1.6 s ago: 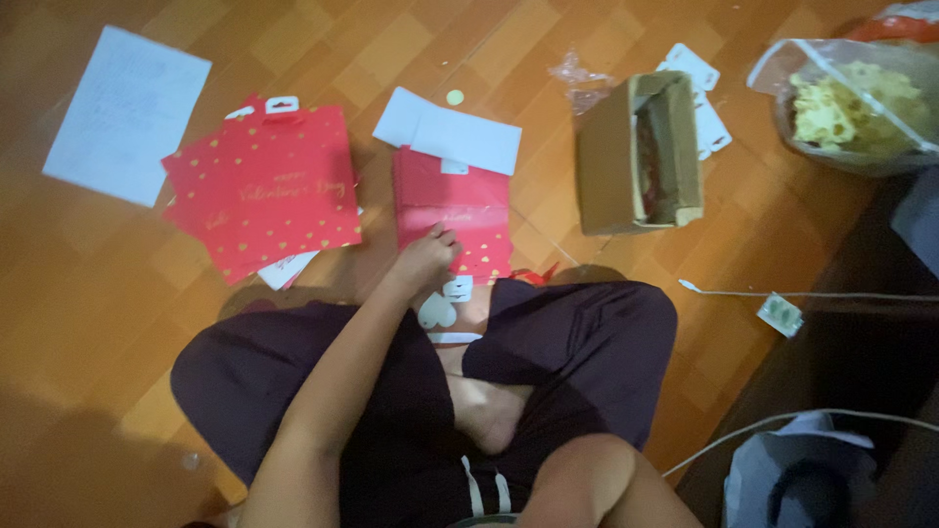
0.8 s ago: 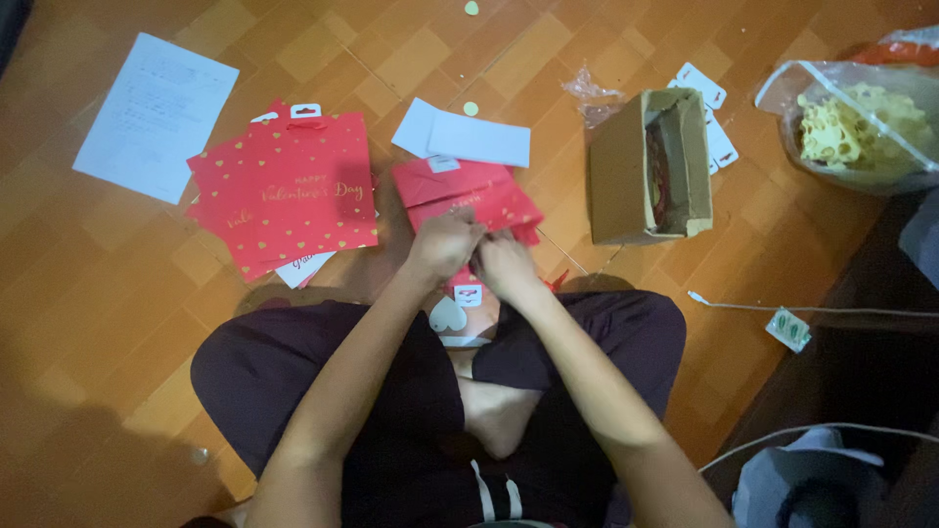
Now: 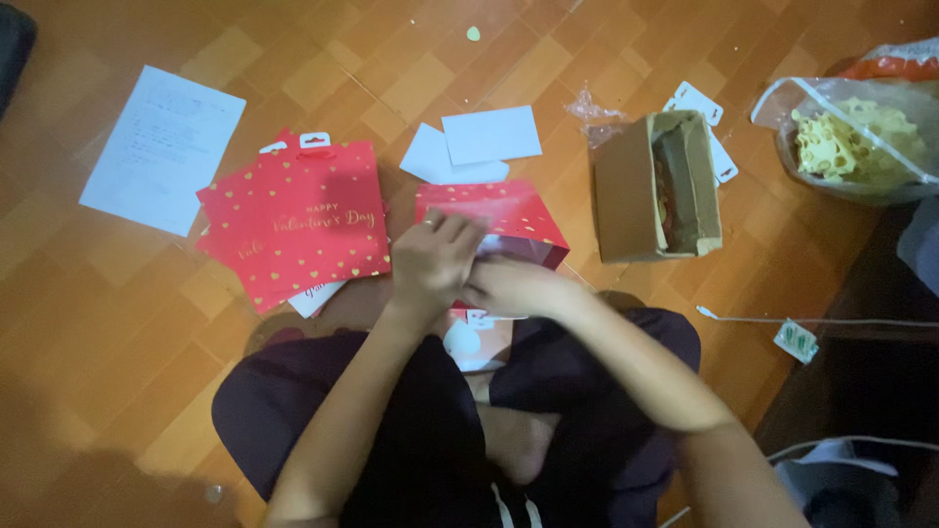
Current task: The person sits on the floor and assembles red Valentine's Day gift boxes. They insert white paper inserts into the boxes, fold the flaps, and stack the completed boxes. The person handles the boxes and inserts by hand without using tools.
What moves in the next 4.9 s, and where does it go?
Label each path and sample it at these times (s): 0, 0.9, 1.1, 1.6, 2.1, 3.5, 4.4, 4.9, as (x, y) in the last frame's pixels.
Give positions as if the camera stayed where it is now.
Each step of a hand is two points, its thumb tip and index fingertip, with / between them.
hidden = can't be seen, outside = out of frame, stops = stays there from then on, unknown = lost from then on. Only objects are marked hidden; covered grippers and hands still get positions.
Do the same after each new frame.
red Valentine's gift bag: (491, 235) (485, 169) (483, 177) (497, 212) (502, 233) (516, 260) (515, 233) (498, 239)
white paper insert: (491, 135) (481, 128) (489, 130) (557, 74) (506, 229) (491, 247) (514, 230) hidden
left hand: (474, 248)/(481, 219) (452, 213)/(461, 191) (456, 209)/(451, 190) (455, 228)/(448, 184) (431, 245)/(428, 193) (442, 276)/(451, 212) (471, 275)/(418, 184) (449, 264)/(439, 213)
right hand: (460, 303)/(458, 292) (504, 155)/(485, 100) (500, 152)/(505, 96) (571, 122)/(573, 103) (545, 243)/(542, 237) (480, 240)/(446, 212) (561, 264)/(605, 161) (515, 256)/(515, 221)

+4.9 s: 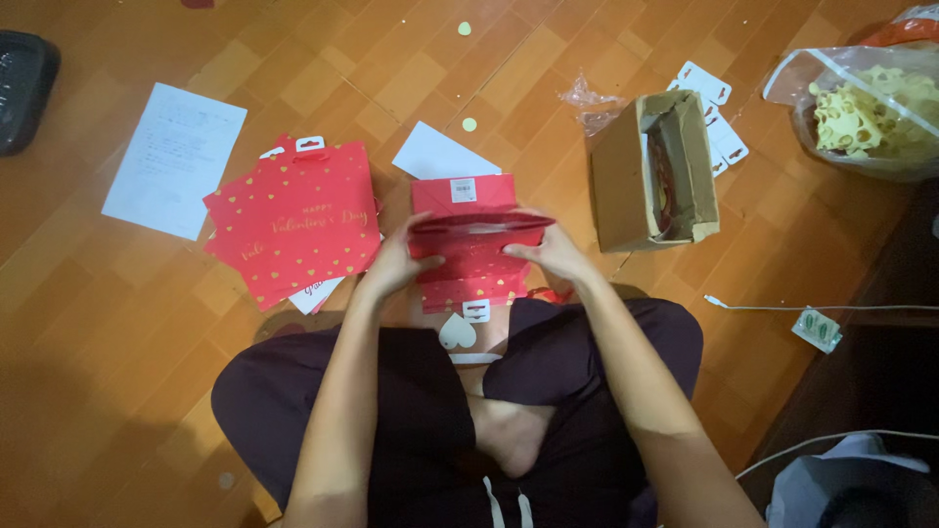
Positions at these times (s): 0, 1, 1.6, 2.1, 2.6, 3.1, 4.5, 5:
red Valentine's gift bag: (478, 235) (476, 229) (330, 225) (307, 219) stops
red Valentine's gift bag: (468, 261) (468, 261) (468, 261) (468, 261) (468, 261) (450, 247) (447, 285) (478, 271)
left hand: (440, 262)/(428, 213) (445, 246)/(419, 217) (322, 232)/(273, 197) (397, 241)/(370, 207) (467, 309)/(471, 248) (463, 266)/(462, 264) (439, 239)/(445, 228) (456, 248)/(447, 215)
right hand: (503, 251)/(503, 217) (511, 239)/(526, 207) (513, 238)/(520, 215) (514, 239)/(514, 230) (513, 239)/(514, 229) (483, 266)/(483, 262) (444, 248)/(444, 231) (457, 244)/(460, 221)

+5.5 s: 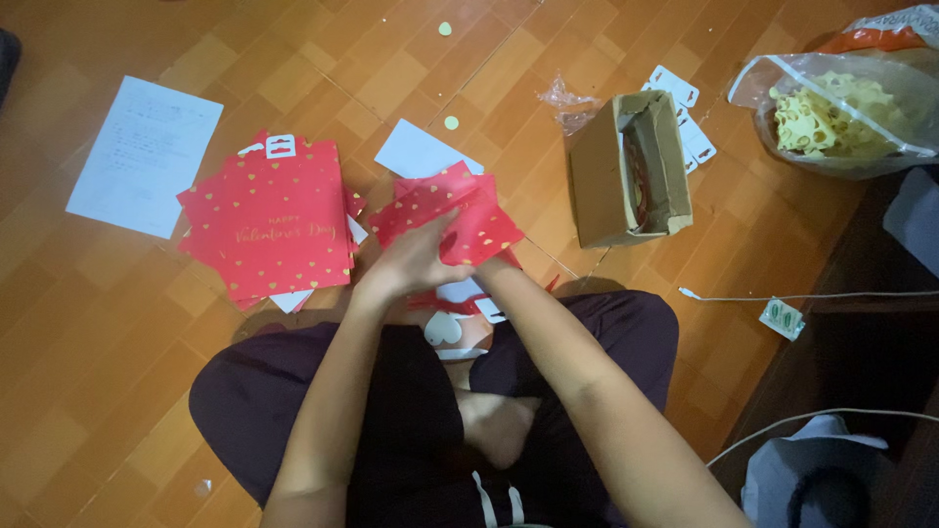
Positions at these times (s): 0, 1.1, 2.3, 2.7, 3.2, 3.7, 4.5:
red Valentine's gift bag: (448, 223) (438, 231) (438, 237) (434, 237) (445, 220) stops
stack of white paper inserts: (423, 154) (423, 154) (523, 183) (515, 190) (516, 193) (523, 188) (515, 187)
white paper insert: hidden hidden hidden hidden hidden (536, 189) (542, 141)
left hand: (468, 271)/(451, 211) (410, 254)/(418, 239) (395, 255)/(412, 238) (394, 253)/(411, 236) (386, 241)/(405, 226) (392, 235)/(411, 224) (427, 220)/(422, 200)
right hand: (436, 242)/(428, 215) (452, 126)/(456, 132) (530, 196)/(560, 161) (513, 228)/(541, 169) (508, 234)/(543, 177) (504, 231)/(537, 177) (562, 172)/(559, 157)

